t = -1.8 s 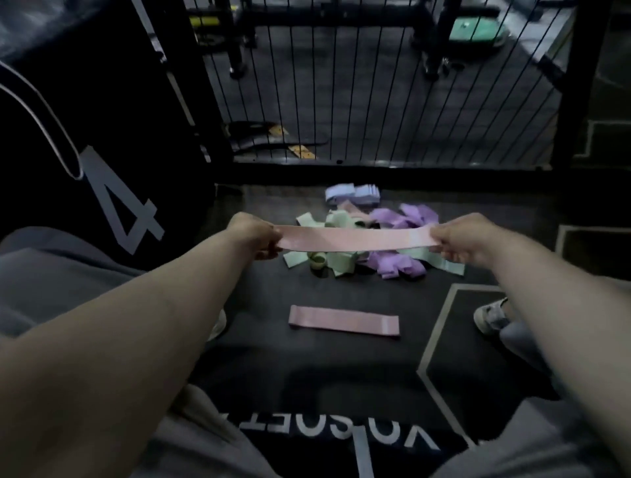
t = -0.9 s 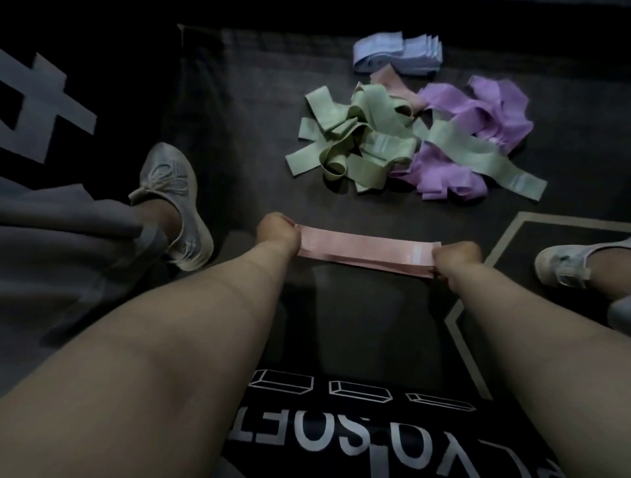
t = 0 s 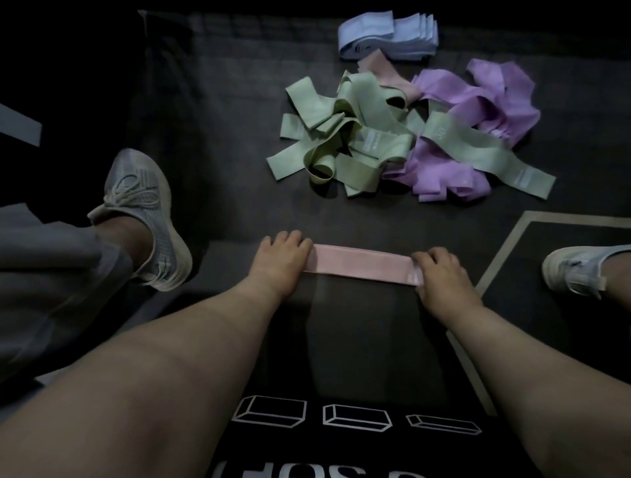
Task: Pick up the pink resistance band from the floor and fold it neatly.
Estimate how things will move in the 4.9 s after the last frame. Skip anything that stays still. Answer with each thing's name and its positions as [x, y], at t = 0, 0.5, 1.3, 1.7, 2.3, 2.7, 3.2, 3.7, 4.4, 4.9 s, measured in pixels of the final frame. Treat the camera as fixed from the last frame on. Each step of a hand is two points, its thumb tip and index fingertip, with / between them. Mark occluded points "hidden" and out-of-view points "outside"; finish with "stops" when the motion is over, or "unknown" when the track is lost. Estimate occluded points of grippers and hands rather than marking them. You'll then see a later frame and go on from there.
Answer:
pink resistance band: [388, 76] [388, 76] [390, 74] [392, 79] [423, 52] [459, 22] outside hidden hidden hidden
left hand: [299, 260]/[308, 239] [285, 248]/[282, 252] [389, 90]/[392, 78] [378, 97]/[385, 88] [388, 94]/[391, 69] [397, 16]/outside unknown
right hand: [418, 286]/[416, 256] [430, 269]/[442, 269] [402, 91]/[413, 81] [390, 99]/[397, 97] [442, 68]/[443, 69] [489, 47]/outside outside unknown

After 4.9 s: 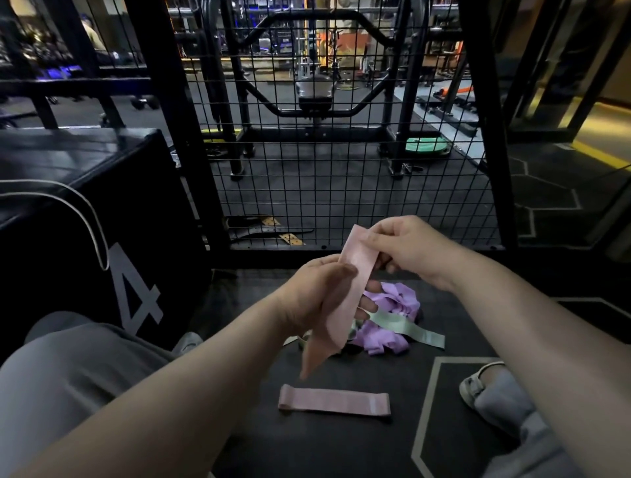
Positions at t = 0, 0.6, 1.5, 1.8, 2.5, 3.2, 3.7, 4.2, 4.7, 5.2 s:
pink resistance band: [341, 301] [380, 265] [342, 342] [334, 347] [328, 326] [314, 347] [332, 379] [336, 399] stops
left hand: [353, 275]/[369, 272] [322, 324]/[324, 312] [277, 346]/[281, 343] [287, 360]/[288, 354] [343, 284]/[338, 281] [266, 325]/[265, 325] [282, 367]/[283, 368] [289, 390]/[286, 395] [306, 403]/[304, 376] [307, 405]/[306, 382]
right hand: [360, 235]/[363, 248] [441, 199]/[437, 215] [400, 324]/[396, 333] [367, 307]/[366, 310] [336, 296]/[334, 298] [370, 365]/[371, 367] [381, 376]/[383, 374] [388, 396]/[389, 396] [361, 421]/[360, 382] [358, 414]/[355, 388]

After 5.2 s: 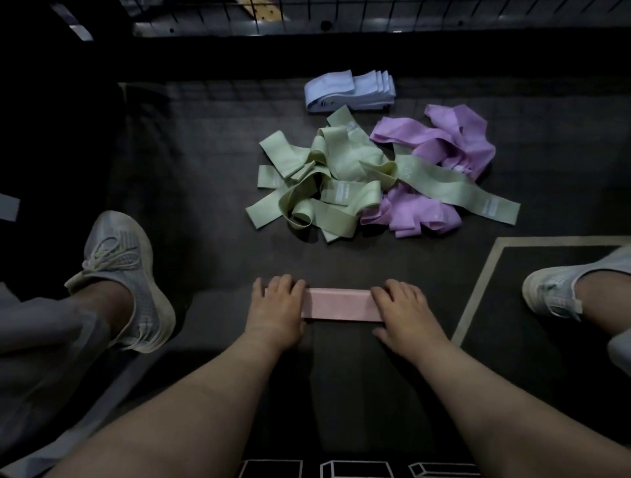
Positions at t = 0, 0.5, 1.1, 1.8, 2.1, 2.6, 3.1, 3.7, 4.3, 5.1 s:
green resistance band: [456, 188] [456, 188] [456, 188] [457, 180] [404, 185] [408, 185] [438, 182] stops
pile of green resistance bands: [319, 177] [319, 177] [325, 175] [335, 156] [342, 154] [337, 163] [313, 193] stops
pile of purple resistance bands: [431, 163] [431, 163] [433, 159] [436, 147] [423, 156] [407, 162] [404, 183] stops
left hand: [304, 313]/[302, 280] [270, 293]/[268, 296] [319, 221]/[288, 203] [336, 199]/[335, 178] [333, 198]/[332, 191] [330, 204]/[319, 177] [276, 292]/[255, 291] [279, 300]/[271, 303] [280, 300]/[273, 301] [351, 255]/[325, 254]
right hand: [376, 323]/[373, 287] [413, 306]/[425, 304] [393, 225]/[418, 197] [380, 176]/[392, 146] [404, 197]/[399, 182] [397, 200]/[412, 170] [413, 300]/[433, 305] [402, 300]/[408, 311] [411, 299]/[411, 306] [347, 243]/[356, 272]

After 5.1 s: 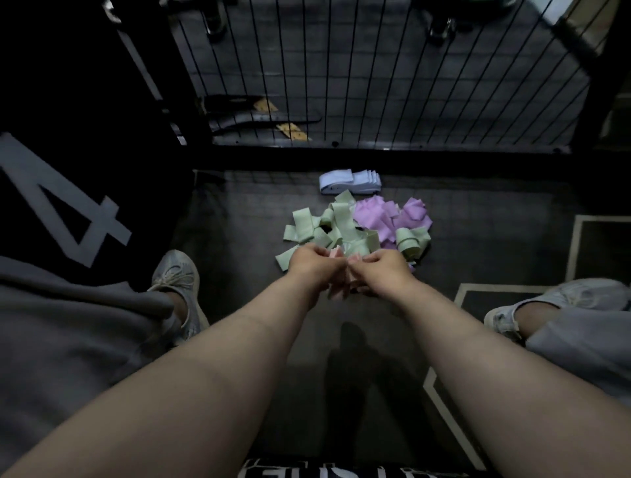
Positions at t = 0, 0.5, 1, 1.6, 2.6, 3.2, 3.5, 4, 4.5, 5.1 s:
stack of pink resistance bands: [342, 276] [353, 289] [373, 291] [412, 239] [531, 117] [458, 119] [425, 110] [416, 169] [419, 177] [414, 185]
left hand: [351, 262]/[335, 263] [341, 256]/[351, 262] [333, 263]/[358, 255] [369, 292]/[357, 247] [373, 238]/[349, 112] [407, 121]/[397, 111] [390, 113]/[383, 109] [403, 166]/[397, 161] [411, 179]/[401, 166] [403, 189]/[393, 176]
right hand: [348, 258]/[353, 275] [350, 245]/[357, 261] [374, 244]/[406, 269] [425, 151]/[414, 182] outside/[624, 107] [515, 118]/[498, 130] [459, 110]/[452, 118] [433, 175]/[432, 177] [436, 185]/[432, 187] [430, 181]/[438, 189]

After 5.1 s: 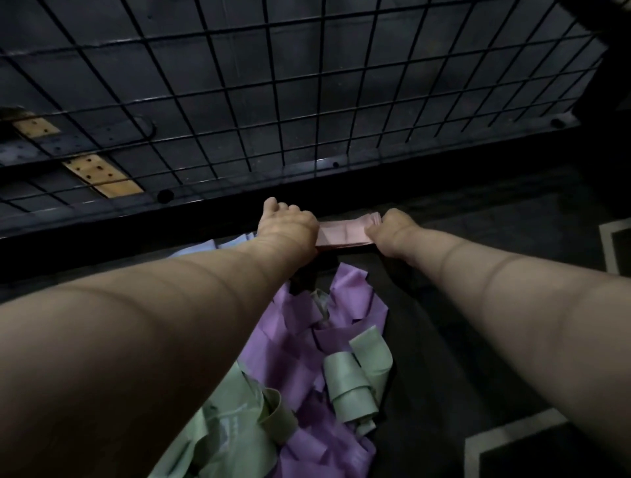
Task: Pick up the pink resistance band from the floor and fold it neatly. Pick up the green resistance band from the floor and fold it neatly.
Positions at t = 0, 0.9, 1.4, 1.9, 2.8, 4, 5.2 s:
green resistance band: hidden hidden [249, 425] [208, 427] hidden hidden outside
pile of green resistance bands: [227, 429] [227, 429] [194, 429] [175, 418] [188, 412] stops
left hand: [323, 248]/[301, 221] [329, 253]/[303, 219] [248, 379]/[244, 362] outside/[192, 449] unknown
right hand: [367, 221]/[383, 226] [354, 243]/[382, 224] [265, 410]/[286, 384] [244, 403]/[226, 408] unknown

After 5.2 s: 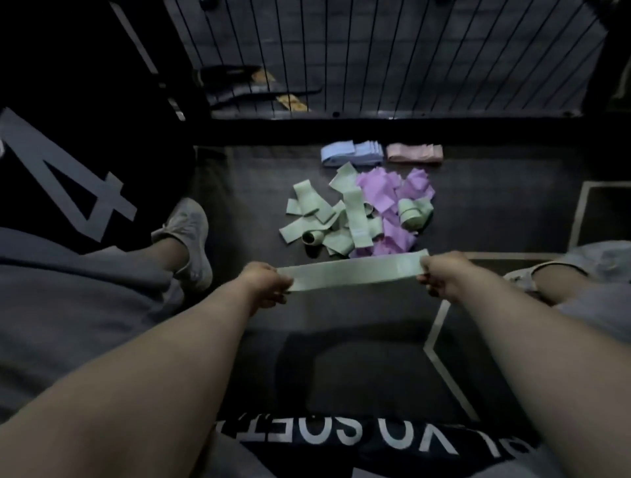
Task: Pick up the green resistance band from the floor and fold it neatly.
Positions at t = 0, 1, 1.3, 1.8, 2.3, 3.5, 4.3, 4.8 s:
green resistance band: [355, 271] [349, 333] stops
green resistance band: [357, 217] [357, 217] [357, 217] [356, 213] [383, 160] [415, 199] [353, 282] [349, 324]
left hand: [291, 285]/[283, 283] [293, 323]/[284, 321] [291, 311]/[278, 311] [305, 286]/[298, 284] [340, 214]/[341, 207] [430, 275]/[385, 257] [281, 282]/[278, 280] [285, 316]/[285, 312]
right hand: [427, 264]/[421, 268] [375, 267]/[376, 261] [357, 237]/[354, 238] [361, 229]/[365, 232] [397, 137]/[389, 129] [594, 87]/[588, 126] [428, 283]/[423, 287] [410, 325]/[407, 330]

